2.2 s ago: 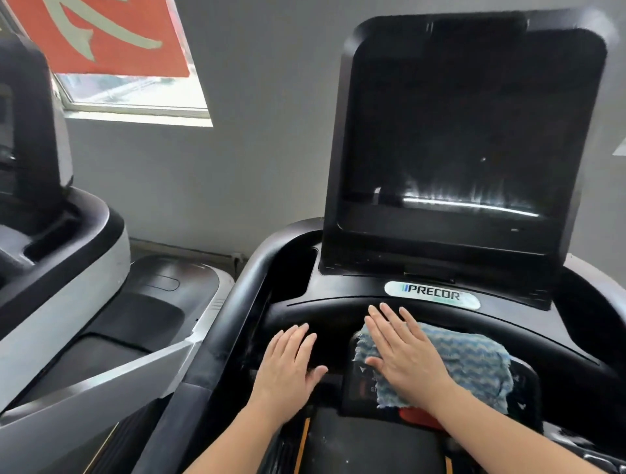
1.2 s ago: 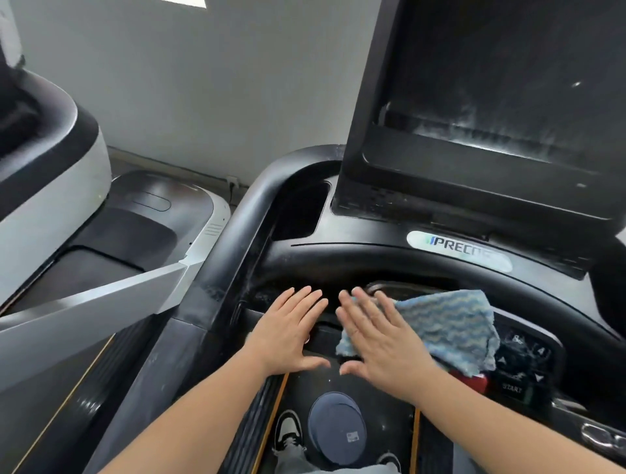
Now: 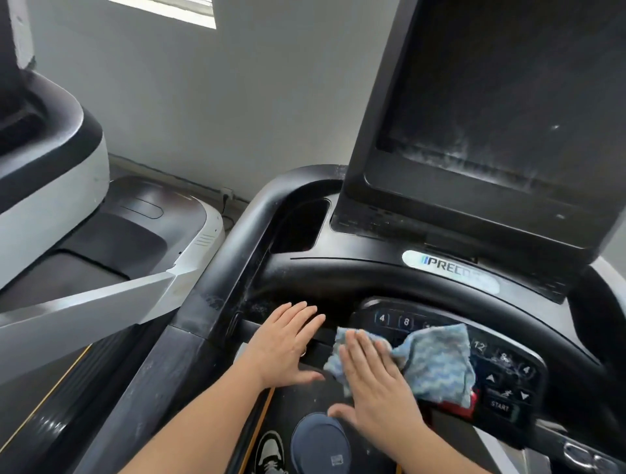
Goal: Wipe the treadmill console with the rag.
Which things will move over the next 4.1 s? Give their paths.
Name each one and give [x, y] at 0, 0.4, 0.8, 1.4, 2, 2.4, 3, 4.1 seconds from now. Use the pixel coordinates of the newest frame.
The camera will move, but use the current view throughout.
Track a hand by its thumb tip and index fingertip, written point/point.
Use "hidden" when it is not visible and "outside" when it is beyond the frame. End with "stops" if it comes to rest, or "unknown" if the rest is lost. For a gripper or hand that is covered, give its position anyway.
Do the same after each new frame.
blue and white zigzag rag: [413, 364] [416, 354] [412, 351] [412, 354] [463, 340] [532, 368] [521, 368] [519, 368]
left hand: [324, 379]/[319, 319] [325, 378]/[319, 318] [324, 379]/[319, 320] [325, 379]/[319, 320] [324, 378]/[317, 321] [324, 374]/[316, 319] [438, 343]/[424, 284] [431, 340]/[416, 290]
right hand: [328, 406]/[348, 340] [327, 367]/[353, 313] [331, 357]/[362, 308] [334, 365]/[352, 311] [394, 379]/[399, 317] [468, 403]/[479, 337] [481, 412]/[487, 350] [466, 398]/[492, 351]

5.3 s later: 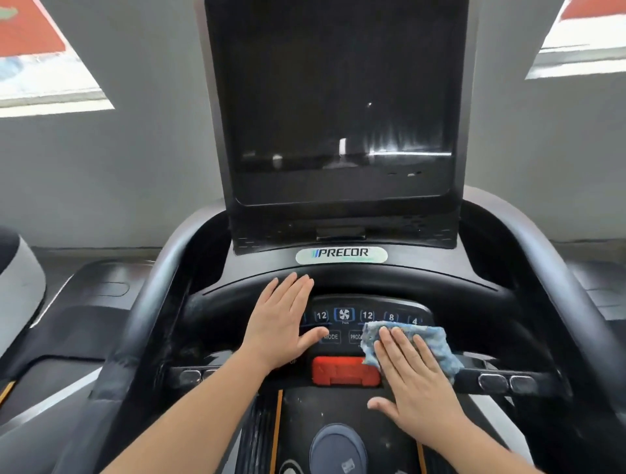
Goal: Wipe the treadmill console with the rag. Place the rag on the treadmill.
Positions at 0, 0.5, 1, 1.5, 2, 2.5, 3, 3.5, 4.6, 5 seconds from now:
blue and white zigzag rag: [409, 349] [413, 363] [408, 346] [420, 368] [527, 316] [494, 179] [547, 172] [518, 142] [434, 80] [342, 225]
left hand: [326, 325]/[306, 283] [325, 326]/[309, 277] [327, 325]/[306, 280] [398, 380]/[384, 322] [485, 264]/[475, 245] [449, 132]/[463, 122] [508, 63]/[503, 103] outside/[505, 29] [417, 5]/[402, 59] [303, 85]/[301, 128]
right hand: [369, 396]/[383, 338] [386, 426]/[352, 365] [376, 407]/[385, 341] [419, 378]/[395, 370] [541, 255]/[517, 235] [589, 113]/[586, 108] outside/[575, 71] outside/[575, 26] [403, 124]/[424, 128] [355, 176]/[349, 193]

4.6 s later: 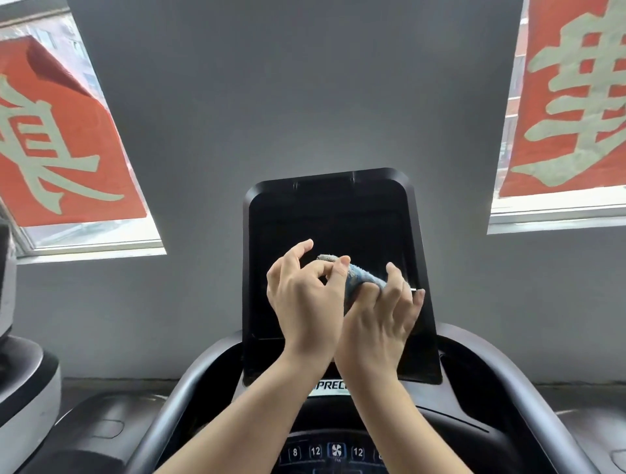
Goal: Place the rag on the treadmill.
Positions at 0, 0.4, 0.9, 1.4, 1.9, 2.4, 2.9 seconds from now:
blue and white zigzag rag: [360, 281] [312, 361] outside outside outside outside outside
left hand: [342, 258]/[341, 275] [290, 294]/[290, 309] [225, 456]/[235, 469] outside outside outside outside
right hand: [349, 301]/[365, 301] [321, 332]/[319, 341] outside outside outside outside outside

